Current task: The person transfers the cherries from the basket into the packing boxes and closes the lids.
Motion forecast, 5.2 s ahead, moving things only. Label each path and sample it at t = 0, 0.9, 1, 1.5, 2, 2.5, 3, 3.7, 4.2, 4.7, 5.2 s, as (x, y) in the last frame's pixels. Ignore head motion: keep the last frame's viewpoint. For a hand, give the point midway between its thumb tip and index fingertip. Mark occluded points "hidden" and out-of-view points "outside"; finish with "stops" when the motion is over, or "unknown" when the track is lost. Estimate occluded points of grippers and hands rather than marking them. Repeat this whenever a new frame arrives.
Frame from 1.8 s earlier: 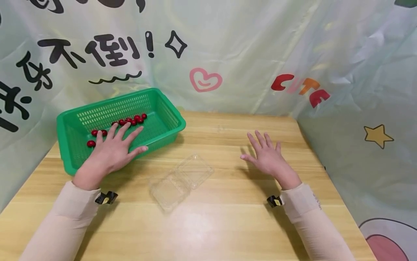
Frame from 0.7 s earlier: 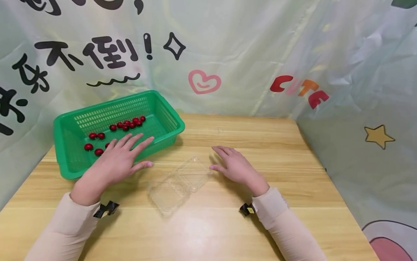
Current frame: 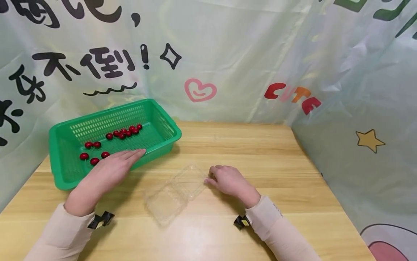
green plastic basket: (115, 141) (119, 143) (121, 144) (121, 144) (121, 144) (120, 144) (123, 145) (129, 147) (134, 150) stops
clear plastic clamshell box: (177, 194) (205, 185) (207, 183) (207, 183) (207, 183) (208, 183) (219, 173) (233, 159) (242, 154) (243, 153) (246, 151)
left hand: (139, 157) (151, 156) (152, 156) (146, 167) (130, 177) (123, 182) (132, 184) (148, 186) (161, 191) (146, 199) (133, 198)
right hand: (212, 180) (234, 166) (236, 165) (219, 170) (207, 199) (209, 205) (219, 197) (234, 183) (244, 176) (246, 172) (251, 170)

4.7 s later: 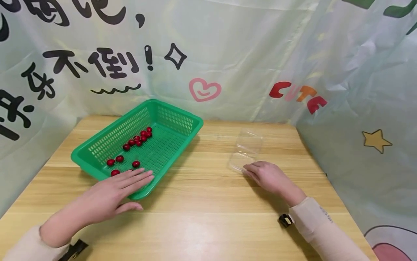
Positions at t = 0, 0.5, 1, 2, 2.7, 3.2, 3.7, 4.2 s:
green plastic basket: (140, 147) (141, 147) (149, 146) (167, 141) (172, 142) (172, 142) (173, 142) (178, 144)
clear plastic clamshell box: (246, 152) (249, 150) (252, 150) (254, 146) stops
left hand: (150, 194) (138, 194) (157, 193) (194, 183) (192, 171) (157, 149) (139, 139) (144, 143)
right hand: (249, 171) (254, 169) (260, 169) (254, 155) (226, 154) (217, 156) (216, 157) (222, 160)

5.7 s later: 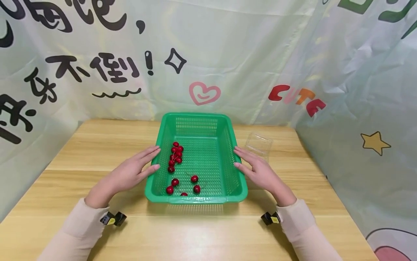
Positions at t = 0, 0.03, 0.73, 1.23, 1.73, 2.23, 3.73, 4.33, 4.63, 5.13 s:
clear plastic clamshell box: (258, 149) (258, 149) (258, 149) (258, 149) (258, 149) hidden (254, 162) (253, 167) stops

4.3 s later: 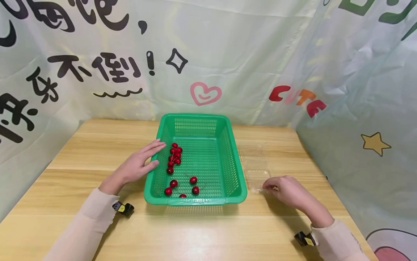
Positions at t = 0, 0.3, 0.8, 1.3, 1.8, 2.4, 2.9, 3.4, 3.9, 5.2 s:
right hand: (269, 191) (268, 185) (261, 167) (237, 146) (209, 130) (184, 118) (175, 130) (178, 138) (180, 143) (179, 152)

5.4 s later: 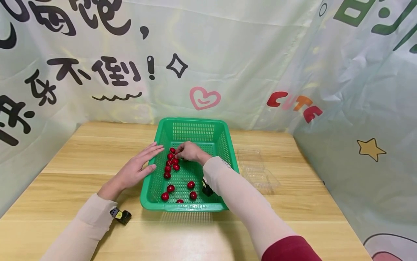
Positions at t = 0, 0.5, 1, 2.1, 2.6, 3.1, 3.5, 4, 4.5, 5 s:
red cherry: (177, 154) (177, 153) (176, 149) (179, 135) (191, 126) (207, 124) (222, 128) (240, 135) (251, 151) (257, 161)
right hand: (178, 157) (177, 156) (177, 153) (179, 137) (191, 128) (208, 126) (224, 131) (242, 138) (253, 153) (260, 162)

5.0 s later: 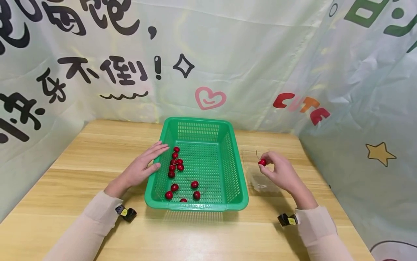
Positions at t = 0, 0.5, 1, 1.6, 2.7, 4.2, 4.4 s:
red cherry: (263, 163) (261, 174) (262, 181) (262, 188) (264, 182) hidden hidden
right hand: (265, 164) (263, 177) (264, 185) (263, 192) (263, 175) (203, 141) (195, 136)

